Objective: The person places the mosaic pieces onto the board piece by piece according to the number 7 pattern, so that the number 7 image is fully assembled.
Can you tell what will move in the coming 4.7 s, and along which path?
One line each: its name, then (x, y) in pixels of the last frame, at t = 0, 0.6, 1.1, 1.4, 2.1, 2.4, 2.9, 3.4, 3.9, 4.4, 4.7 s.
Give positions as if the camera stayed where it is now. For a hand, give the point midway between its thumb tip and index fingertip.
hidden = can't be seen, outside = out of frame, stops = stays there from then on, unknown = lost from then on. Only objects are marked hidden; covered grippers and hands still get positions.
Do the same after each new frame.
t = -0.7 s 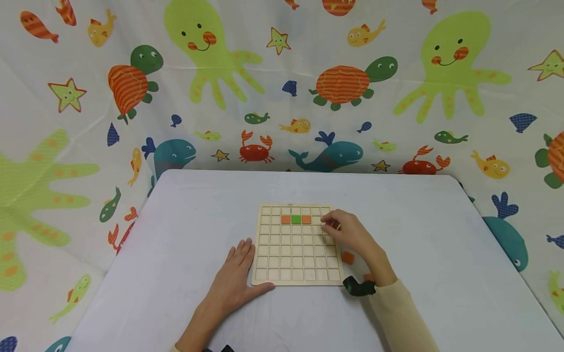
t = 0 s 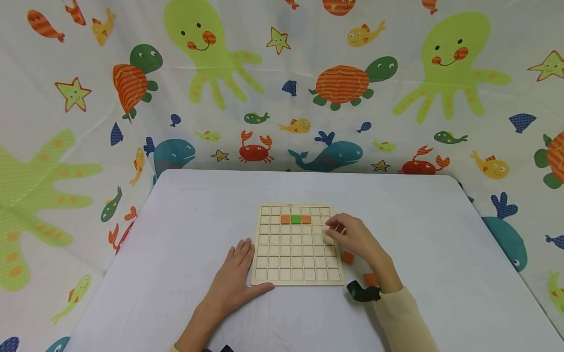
green square mosaic tile: (364, 251) (364, 251) (364, 251) (364, 251) (362, 250) (362, 247) (362, 244) (363, 242) (362, 239) (357, 236) (355, 235)
right hand: (322, 231) (332, 231) (343, 235) (348, 238) (355, 247) (356, 249) (356, 247) (356, 244) (356, 242) (354, 237) (352, 235)

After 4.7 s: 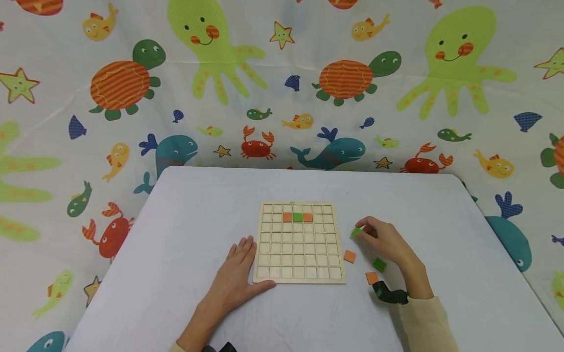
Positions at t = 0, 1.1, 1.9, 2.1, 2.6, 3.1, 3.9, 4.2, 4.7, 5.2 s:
green square mosaic tile: (356, 232) (328, 226) (311, 226) stops
right hand: (353, 232) (325, 226) (306, 225) (306, 225) (304, 225) (304, 225) (304, 226) (306, 226) (310, 224) (316, 226)

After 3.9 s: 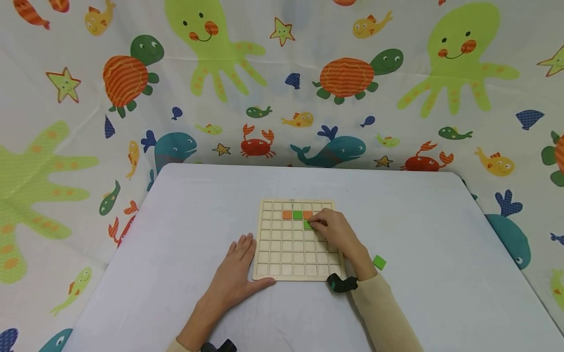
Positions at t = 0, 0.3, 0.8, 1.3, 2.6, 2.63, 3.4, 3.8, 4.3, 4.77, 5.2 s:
orange square mosaic tile: (349, 255) (349, 255) (349, 255) (349, 255) (349, 255) (349, 255) (349, 255) (348, 251) (350, 246) (351, 241) (350, 237)
right hand: (304, 225) (306, 224) (310, 223) (316, 224) (336, 234) (336, 234) (341, 251) (342, 252) (345, 249) (346, 242) (346, 238)

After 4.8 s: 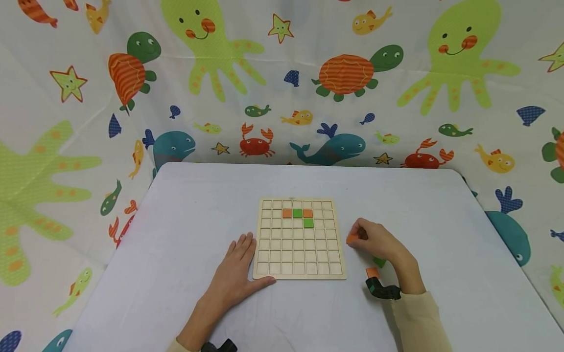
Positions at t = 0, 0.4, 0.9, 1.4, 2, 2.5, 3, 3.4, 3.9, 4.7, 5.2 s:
orange square mosaic tile: (352, 240) (351, 236) (350, 232) (348, 227) (344, 226) (335, 226) (322, 226) (314, 229) (310, 232) stops
right hand: (347, 241) (347, 236) (347, 232) (348, 227) (342, 226) (332, 226) (319, 226) (311, 228) (307, 232) stops

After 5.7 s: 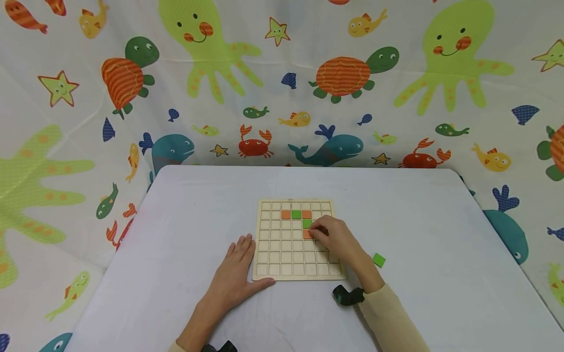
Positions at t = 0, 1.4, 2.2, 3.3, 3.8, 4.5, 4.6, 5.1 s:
right hand: (305, 233) (310, 231) (316, 234) (337, 241) (349, 242) (363, 251) (364, 252) (370, 258)

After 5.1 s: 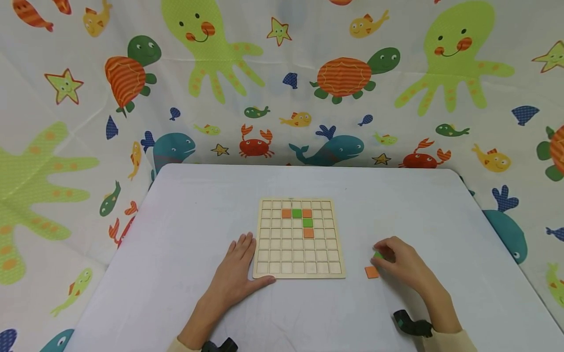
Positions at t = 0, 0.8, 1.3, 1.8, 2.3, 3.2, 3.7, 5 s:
green square mosaic tile: (377, 256) (377, 253) (377, 251) (377, 251) (377, 250) (374, 244) (367, 240) (344, 234)
right hand: (370, 257) (372, 257) (373, 255) (372, 257) (371, 254) (368, 247) (364, 242) (341, 235)

